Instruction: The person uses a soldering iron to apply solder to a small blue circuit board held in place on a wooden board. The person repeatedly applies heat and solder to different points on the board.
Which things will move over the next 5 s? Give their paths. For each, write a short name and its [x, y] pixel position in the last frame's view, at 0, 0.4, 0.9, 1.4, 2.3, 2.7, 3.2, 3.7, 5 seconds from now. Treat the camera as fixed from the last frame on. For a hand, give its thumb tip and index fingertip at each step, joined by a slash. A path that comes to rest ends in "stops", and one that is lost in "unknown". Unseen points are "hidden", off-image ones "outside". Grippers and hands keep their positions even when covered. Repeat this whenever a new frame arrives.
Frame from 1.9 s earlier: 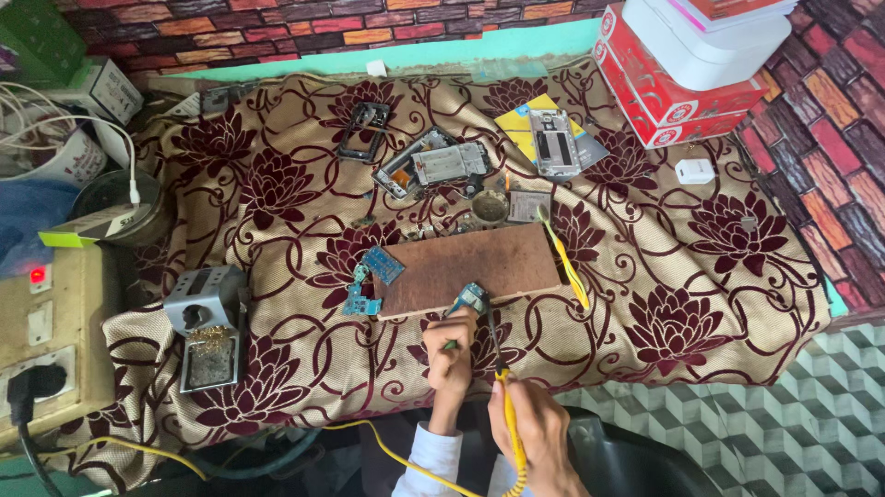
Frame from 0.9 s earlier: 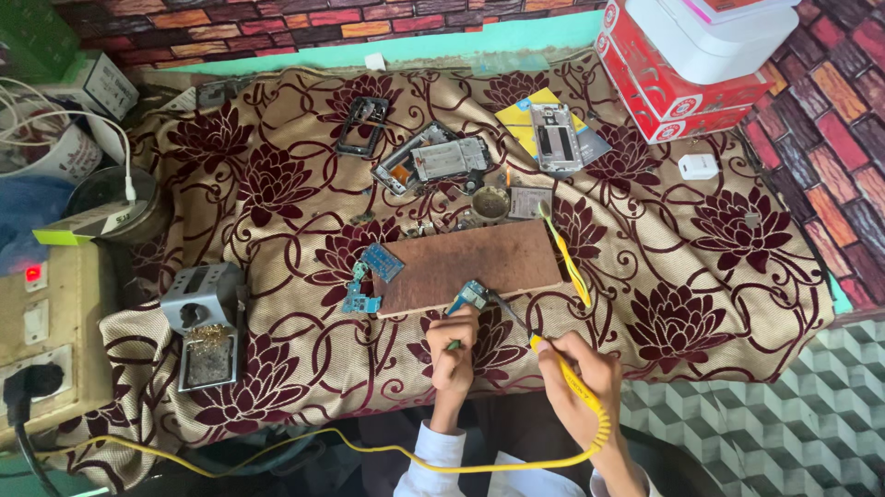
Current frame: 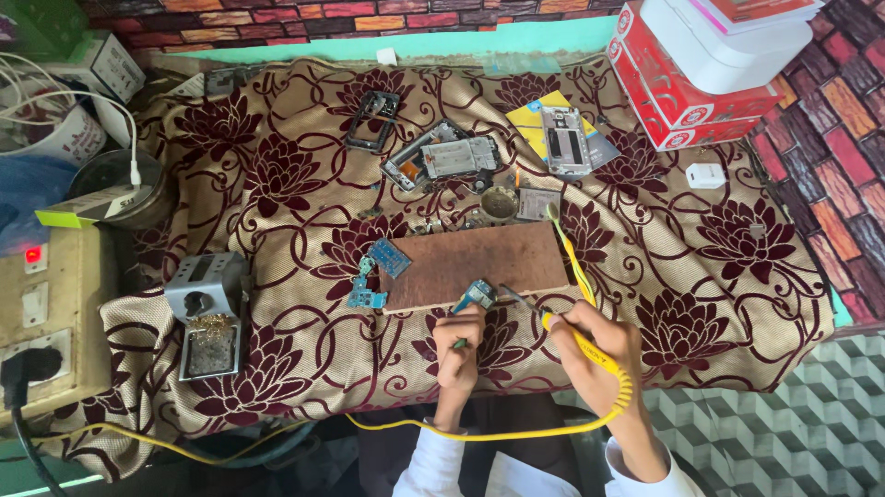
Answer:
yellow soldering iron: [555, 324] [560, 324] [557, 331] [557, 336] [565, 326] [563, 327] [559, 355] [554, 347] [560, 340]
right hand: [557, 320]/[569, 334] [562, 320]/[572, 334] [562, 325]/[572, 342] [557, 332]/[568, 347] [570, 323]/[576, 337] [566, 323]/[577, 336] [564, 354]/[573, 368] [558, 346]/[566, 358] [558, 344]/[566, 347]

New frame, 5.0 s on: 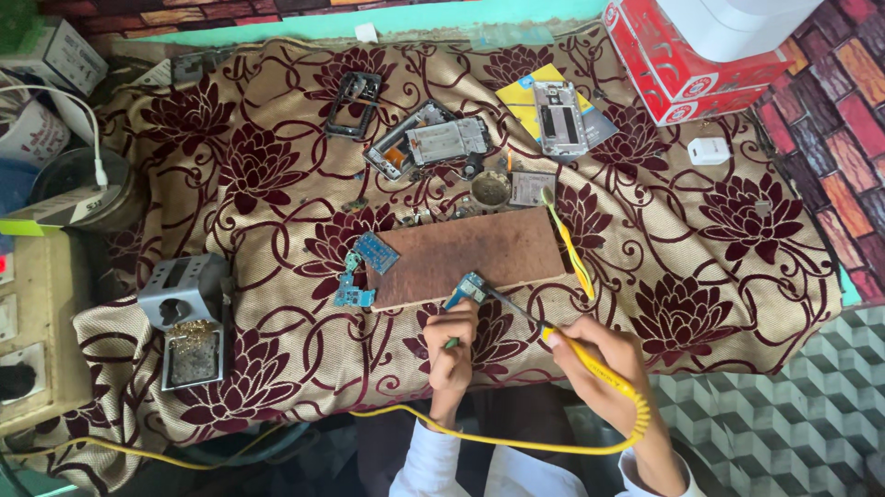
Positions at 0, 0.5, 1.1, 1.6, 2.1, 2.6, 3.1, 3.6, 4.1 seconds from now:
yellow soldering iron: [555, 338] [557, 337] [563, 346] [546, 348] [544, 345] [541, 345] stops
right hand: [553, 343]/[561, 345] [563, 339]/[568, 349] [565, 351]/[570, 344] [548, 352]/[555, 355] [548, 346]/[557, 363] [539, 343]/[557, 362] [535, 348]/[554, 363] [532, 359]/[546, 362] [533, 357]/[545, 360]

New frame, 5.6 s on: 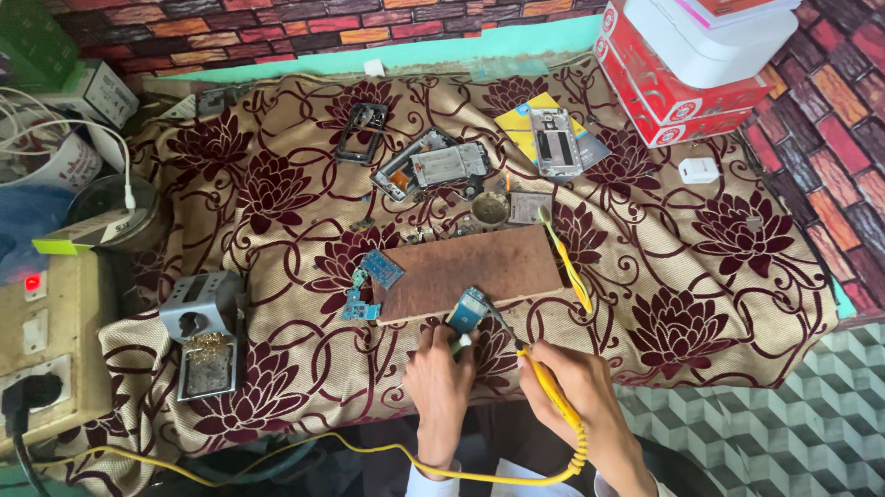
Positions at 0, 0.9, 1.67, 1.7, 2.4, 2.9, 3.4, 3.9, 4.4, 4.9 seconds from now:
yellow soldering iron: [527, 358] [533, 352] [528, 346] [529, 346] [528, 354] [523, 351] [510, 358] [514, 354] [511, 358] [508, 362]
small blue circuit board with white keypad side: [469, 311] [458, 289] stops
small green-handled tool: [459, 345] [447, 321] [456, 316] [456, 316] [460, 321] stops
left hand: [471, 335]/[451, 341] [453, 317]/[447, 320] [453, 320]/[441, 299] [453, 320]/[443, 300] [456, 323]/[442, 306] [456, 319]/[451, 310] stops
right hand: [524, 364]/[535, 370] [535, 356]/[542, 354] [530, 349]/[536, 346] [530, 350]/[537, 347] [530, 361]/[535, 359] [527, 358]/[527, 352] [510, 363]/[517, 359] stops

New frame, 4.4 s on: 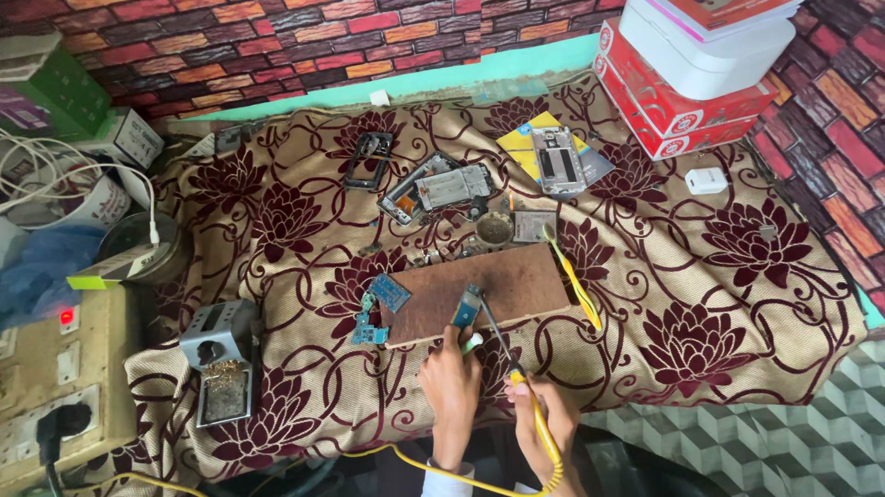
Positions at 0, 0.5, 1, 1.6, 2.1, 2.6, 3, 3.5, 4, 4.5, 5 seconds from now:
yellow soldering iron: [519, 381] [516, 385] [531, 372] [531, 382] [531, 376] [514, 377] [518, 374] [529, 371] [512, 378] [526, 367] [537, 379]
right hand: [520, 386]/[521, 387] [517, 390]/[524, 387] [534, 379]/[530, 380] [533, 390]/[536, 385] [536, 383]/[534, 381] [512, 386]/[521, 380] [519, 384]/[519, 382] [537, 376]/[529, 382] [510, 385]/[516, 384] [530, 373]/[525, 377] [544, 385]/[540, 387]

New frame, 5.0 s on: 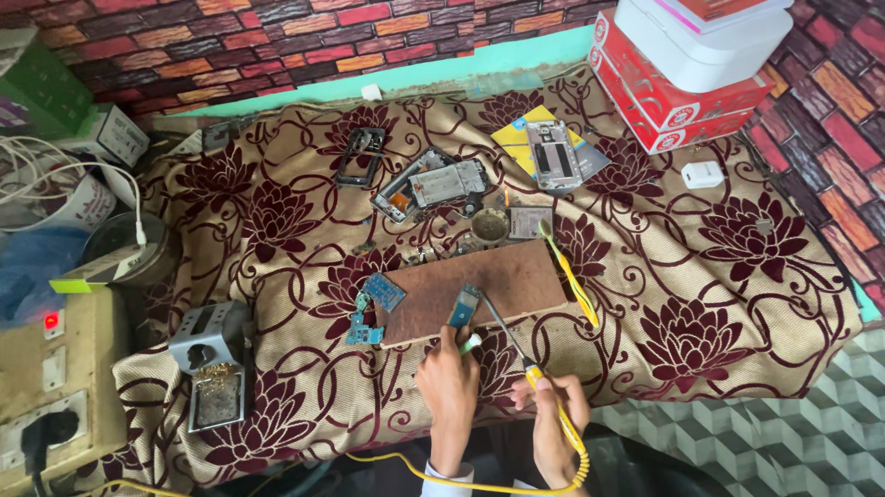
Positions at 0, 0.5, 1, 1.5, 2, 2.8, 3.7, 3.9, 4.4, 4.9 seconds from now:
yellow soldering iron: [535, 377] [533, 376] [533, 377] [532, 376] [528, 376] [526, 373] [569, 373] [561, 375] [527, 364] [524, 368]
left hand: [461, 342]/[457, 340] [460, 344]/[456, 338] [461, 341]/[456, 338] [461, 347]/[456, 334] [461, 348]/[456, 334] [461, 350]/[457, 333] [459, 362]/[448, 316] [460, 358]/[446, 311] [458, 356]/[453, 313] [459, 354]/[445, 339]
right hand: [542, 382]/[538, 384] [540, 381]/[536, 384] [539, 383]/[538, 388] [536, 381]/[535, 385] [532, 382]/[531, 380] [532, 380]/[531, 384] [578, 381]/[574, 381] [569, 382]/[565, 383] [531, 370]/[530, 372] [529, 377]/[528, 379]

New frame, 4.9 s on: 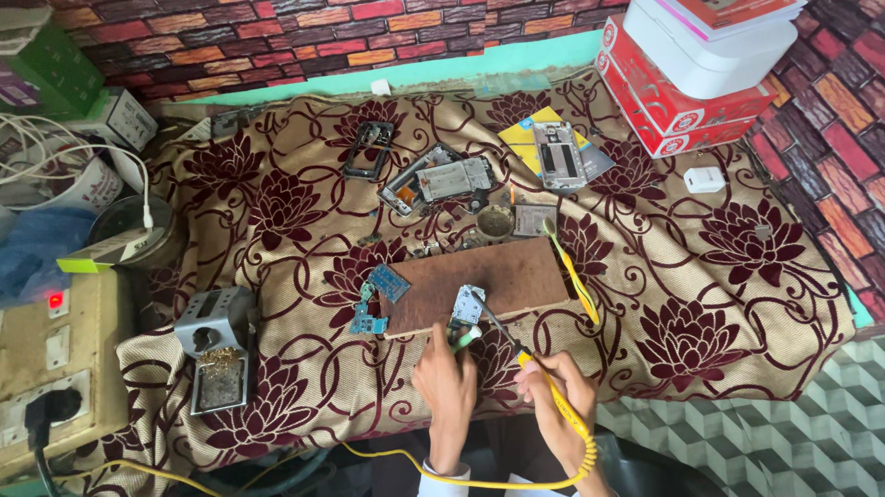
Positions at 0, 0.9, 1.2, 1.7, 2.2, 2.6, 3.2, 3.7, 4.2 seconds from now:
yellow soldering iron: [527, 362] [527, 366] [527, 365] [524, 367] [548, 317] [538, 249] [532, 250] [538, 330] [535, 358]
right hand: [532, 371]/[531, 373] [532, 374]/[529, 378] [530, 372]/[530, 380] [523, 380]/[525, 375] [551, 326]/[551, 327] [541, 247]/[546, 258] [535, 246]/[539, 254] [547, 333]/[550, 342] [541, 362]/[542, 366]

